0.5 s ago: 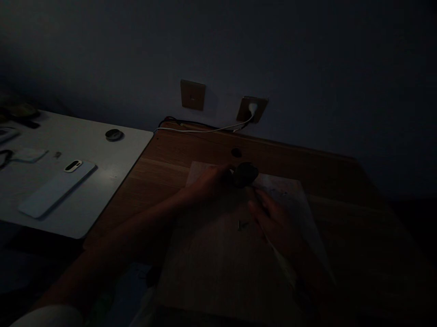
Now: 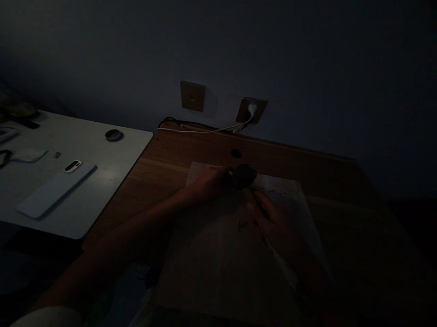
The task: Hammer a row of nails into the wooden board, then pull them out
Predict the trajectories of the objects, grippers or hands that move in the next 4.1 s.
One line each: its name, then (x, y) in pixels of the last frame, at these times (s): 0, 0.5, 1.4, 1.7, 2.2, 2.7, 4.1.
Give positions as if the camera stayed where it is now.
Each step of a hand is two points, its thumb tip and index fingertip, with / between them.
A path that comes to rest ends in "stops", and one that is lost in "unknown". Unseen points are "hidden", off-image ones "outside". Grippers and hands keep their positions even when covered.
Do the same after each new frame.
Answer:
black mallet with white grip: (253, 197) (261, 208) (277, 229) (278, 229) (277, 230) (278, 230) (274, 228)
small metal nail: hidden hidden hidden hidden hidden (235, 189) (223, 180)
left hand: (227, 183)/(236, 172) (228, 183)/(236, 173) (238, 249)/(239, 246) (242, 242)/(240, 240) (239, 231)/(238, 231) (230, 203)/(234, 205) (220, 180)/(220, 184)

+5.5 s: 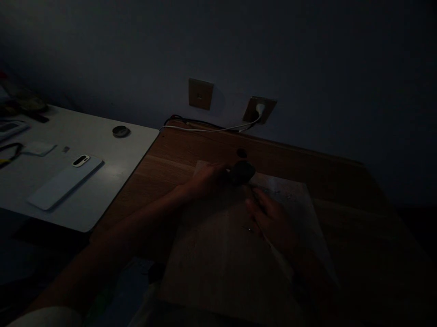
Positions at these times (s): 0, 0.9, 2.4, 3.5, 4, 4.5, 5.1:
black mallet with white grip: (251, 194) (273, 227) (260, 210) (238, 192) (288, 234) (269, 235) (265, 230)
small metal nail: (249, 230) hidden (220, 178) hidden (219, 179) stops
left hand: (223, 180)/(233, 172) (249, 224)/(249, 221) (216, 180)/(218, 181) (216, 180)/(223, 169) (216, 181)/(222, 171) (218, 180)/(222, 173) (179, 220)/(188, 205)
right hand: (245, 199)/(241, 198) (271, 232)/(268, 223) (256, 214)/(252, 206) (232, 197)/(229, 192) (287, 228)/(276, 245) (268, 264)/(268, 240) (305, 282)/(296, 260)

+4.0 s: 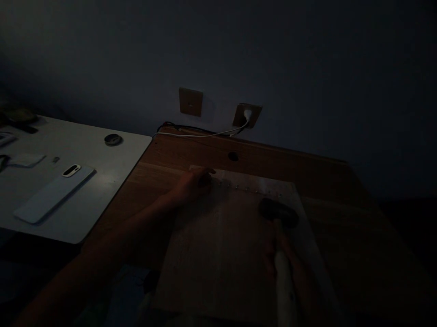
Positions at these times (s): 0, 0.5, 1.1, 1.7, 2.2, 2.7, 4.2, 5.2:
black mallet with white grip: (279, 233) (262, 236) (258, 231) (258, 231) (258, 231) (258, 231) (275, 233) (277, 229)
light wooden board: (239, 237) (239, 237) (237, 240) (315, 235) (345, 243) (324, 239) (223, 224) (225, 222)
small metal nail: (212, 183) (212, 183) (212, 183) (212, 183) (212, 183) (212, 183) (212, 183) (204, 167)
left hand: (209, 185)/(214, 175) (211, 184)/(214, 176) (173, 226)/(182, 210) (273, 233)/(276, 213) (318, 264)/(310, 243) (280, 250)/(284, 235) (190, 188)/(195, 180) (205, 165)/(204, 168)
right hand: (275, 226)/(267, 244) (261, 263)/(261, 240) (297, 279)/(288, 258) (379, 261)/(366, 255) unknown

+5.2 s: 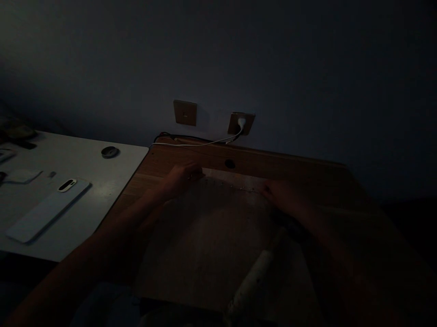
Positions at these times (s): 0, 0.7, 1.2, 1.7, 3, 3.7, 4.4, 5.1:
left hand: (201, 175)/(200, 177) (206, 181)/(205, 178) (208, 177)/(206, 180) (211, 174)/(206, 182) (218, 177)/(212, 180) (214, 168)/(214, 178) (223, 184)/(217, 188) (220, 180)/(240, 188)
right hand: (262, 189)/(266, 197) (257, 182)/(260, 189) (253, 187)/(252, 190) (249, 179)/(253, 186) (235, 179)/(238, 186) (244, 171)/(242, 178) (242, 176)/(242, 189) (205, 178)/(214, 194)

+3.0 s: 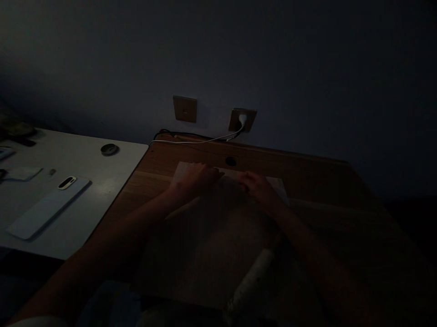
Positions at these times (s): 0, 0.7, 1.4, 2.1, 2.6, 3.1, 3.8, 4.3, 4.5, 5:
light wooden board: (223, 232) (223, 232) (223, 232) (223, 232) (223, 232) (223, 232) (219, 232) (186, 222) (171, 219) (160, 219)
left hand: (219, 174)/(212, 177) (214, 166)/(214, 175) (223, 182)/(218, 185) (220, 177)/(240, 186) (245, 213)/(237, 218) (241, 226)/(240, 223) (161, 232)/(162, 212) (120, 209)/(124, 209) (101, 202)/(106, 206) (102, 204)/(100, 203)
right hand: (236, 177)/(238, 184) (245, 168)/(243, 175) (242, 173)/(243, 187) (204, 175)/(214, 191) (262, 182)/(246, 185) (309, 223)/(292, 220) (296, 246)/(297, 248) (258, 236)/(259, 234) (241, 233)/(242, 230) (229, 232)/(225, 223)

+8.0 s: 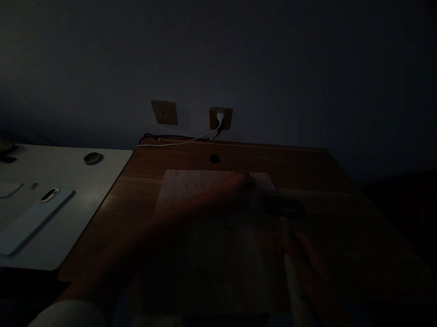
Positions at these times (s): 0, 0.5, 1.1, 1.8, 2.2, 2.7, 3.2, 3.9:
black mallet with white grip: (288, 225) (287, 221) (283, 219) (280, 216) (272, 204) (267, 202) (269, 204) (273, 217)
left hand: (249, 187)/(254, 190) (250, 187)/(256, 186) (250, 187)/(255, 188) (252, 187)/(256, 189) (250, 187)/(257, 179) (252, 187)/(258, 179) (252, 188)/(257, 179) (228, 232)/(230, 221)

